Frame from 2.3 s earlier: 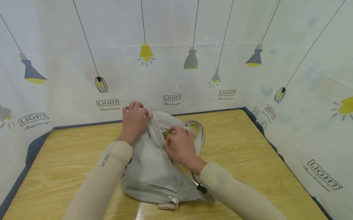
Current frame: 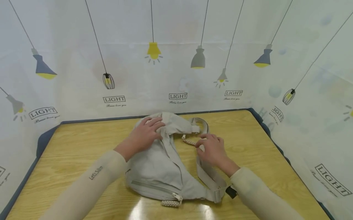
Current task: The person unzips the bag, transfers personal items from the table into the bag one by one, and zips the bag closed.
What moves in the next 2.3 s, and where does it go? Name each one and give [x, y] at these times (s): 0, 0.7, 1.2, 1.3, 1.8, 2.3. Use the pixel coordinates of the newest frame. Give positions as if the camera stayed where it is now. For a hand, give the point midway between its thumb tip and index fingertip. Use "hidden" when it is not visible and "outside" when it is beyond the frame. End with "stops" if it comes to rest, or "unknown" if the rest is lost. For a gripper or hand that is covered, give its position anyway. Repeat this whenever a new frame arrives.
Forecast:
light grey fabric shoulder bag: [157, 163] [155, 163] [159, 161] [161, 160] [162, 157] [155, 153]
left hand: [160, 134] [152, 137] [147, 151] [148, 152] [152, 156] [154, 153]
right hand: [196, 146] [209, 143] [208, 139] [209, 138] [213, 132] unknown

